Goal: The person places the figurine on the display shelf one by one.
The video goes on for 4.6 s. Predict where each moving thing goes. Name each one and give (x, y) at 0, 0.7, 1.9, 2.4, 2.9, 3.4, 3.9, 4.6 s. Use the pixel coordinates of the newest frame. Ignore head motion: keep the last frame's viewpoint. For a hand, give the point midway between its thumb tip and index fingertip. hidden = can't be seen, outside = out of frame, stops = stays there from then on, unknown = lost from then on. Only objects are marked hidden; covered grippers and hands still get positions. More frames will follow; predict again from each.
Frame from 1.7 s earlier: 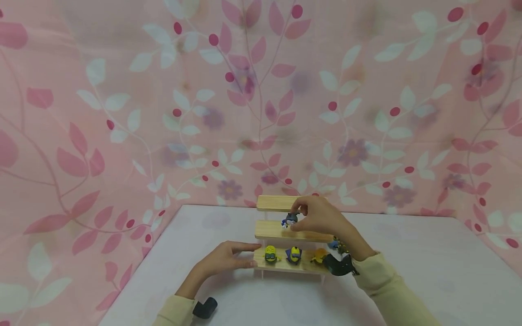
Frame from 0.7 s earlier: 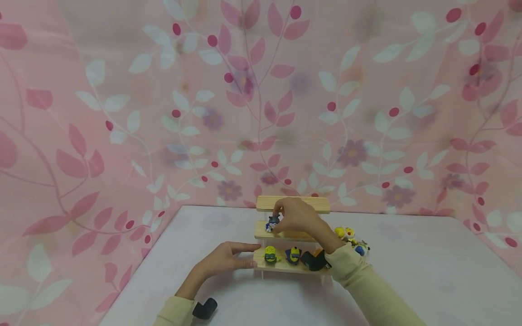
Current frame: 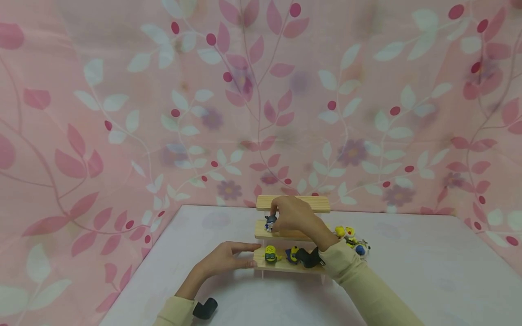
right hand: (271, 225) (267, 224) (304, 224) (319, 228) (333, 234) (342, 243) (350, 253) (354, 262)

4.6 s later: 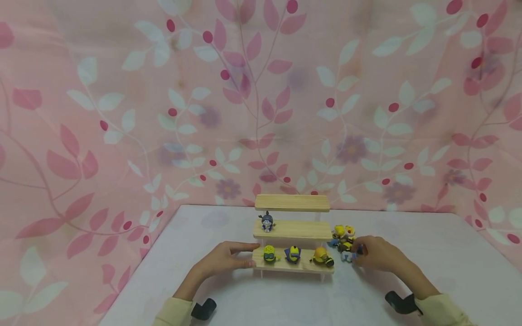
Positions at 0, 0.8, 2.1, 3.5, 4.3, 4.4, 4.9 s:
small light blue figurine: (348, 256) (351, 259) (350, 245) (307, 223) (291, 221) stops
right hand: (353, 261) (352, 264) (347, 251) (305, 228) (289, 225) stops

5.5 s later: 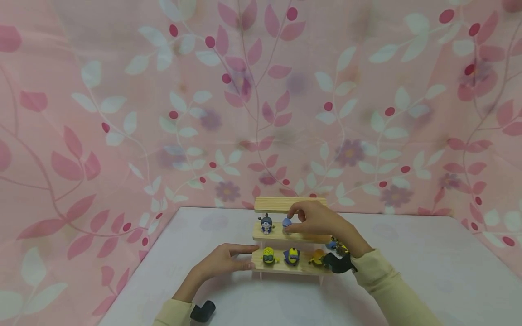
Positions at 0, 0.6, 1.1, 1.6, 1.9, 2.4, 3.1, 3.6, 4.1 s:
right hand: (286, 227) (305, 225) (323, 229) (337, 234) (342, 236) (350, 240) (361, 243) (363, 249) (361, 251)

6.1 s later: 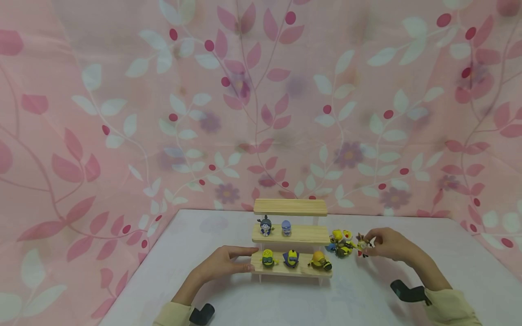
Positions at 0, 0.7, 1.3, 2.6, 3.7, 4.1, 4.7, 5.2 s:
cream and red figurine with brown top: (362, 246) (360, 237) (352, 228) (323, 222) (314, 225) stops
right hand: (363, 249) (360, 241) (351, 234) (323, 225) (313, 227) (314, 230) (320, 232) (331, 238)

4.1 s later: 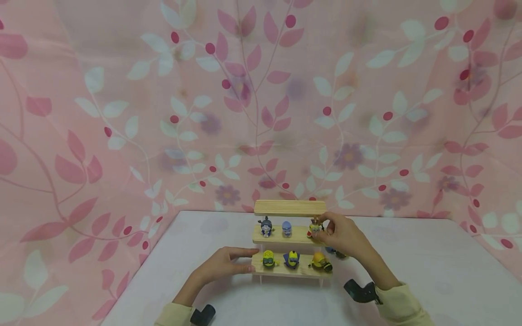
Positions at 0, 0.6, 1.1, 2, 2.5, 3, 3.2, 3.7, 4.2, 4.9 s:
yellow and black minion figurine: (343, 251) (343, 251) (343, 251) (343, 251) (343, 251) (344, 250) (344, 251) (344, 251) (348, 253) (351, 243)
right hand: (314, 231) (320, 233) (331, 239) (348, 247) (349, 252) (347, 255) (345, 257) (343, 254) (345, 254) (346, 245)

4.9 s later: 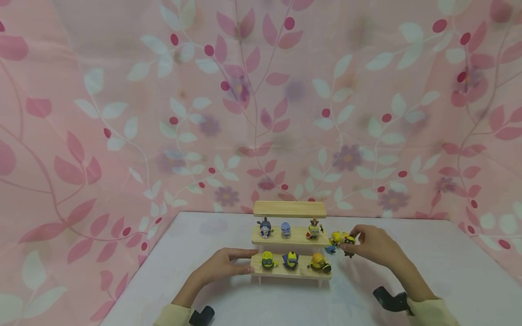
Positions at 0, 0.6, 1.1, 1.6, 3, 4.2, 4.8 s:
yellow and black minion figurine: (349, 244) (343, 233) (330, 225) (318, 217) (285, 198) (261, 199) (261, 200)
right hand: (345, 246) (337, 234) (324, 225) (313, 217) (279, 198) (255, 201) (256, 202)

